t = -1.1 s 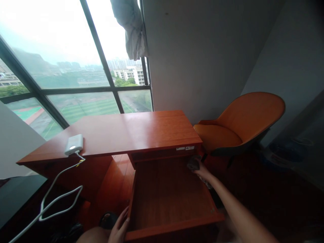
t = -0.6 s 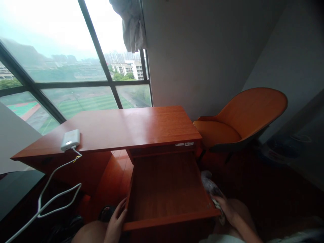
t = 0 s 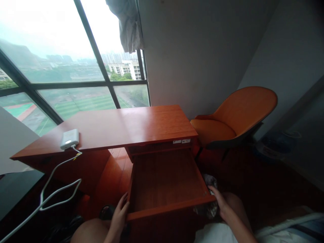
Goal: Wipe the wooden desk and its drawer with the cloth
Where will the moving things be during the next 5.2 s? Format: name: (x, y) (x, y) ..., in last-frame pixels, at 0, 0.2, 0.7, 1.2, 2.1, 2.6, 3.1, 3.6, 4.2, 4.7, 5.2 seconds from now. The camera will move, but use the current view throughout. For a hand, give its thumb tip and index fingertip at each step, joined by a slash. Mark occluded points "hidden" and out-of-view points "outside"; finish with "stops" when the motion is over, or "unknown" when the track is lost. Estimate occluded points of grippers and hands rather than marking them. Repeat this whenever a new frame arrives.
wooden desk drawer: (167, 184) (166, 180) (164, 177) (166, 174) (162, 173) (163, 169) (162, 168) (160, 165) (162, 159) (162, 154) (161, 152)
grey patterned cloth: (210, 194) (209, 193) (198, 181) (137, 192) (201, 177) (201, 179) (126, 188) (145, 182) (186, 169) (184, 183) (182, 183)
left hand: (129, 199)/(129, 193) (129, 192)/(129, 187) (131, 185)/(132, 179) (122, 188)/(125, 189) (130, 185)/(132, 177) (131, 179)/(132, 179) (123, 177)/(128, 181) (130, 177)/(131, 176) (134, 169)/(132, 164) (137, 167)/(135, 160) (147, 169)/(146, 164)
right hand: (209, 187)/(208, 193) (208, 185)/(205, 189) (195, 199)/(190, 181) (119, 214)/(119, 195) (187, 183)/(203, 179) (189, 173)/(193, 173) (131, 180)/(131, 178) (156, 172)/(153, 170) (189, 167)/(190, 165) (188, 184)/(188, 183) (186, 186)/(187, 185)

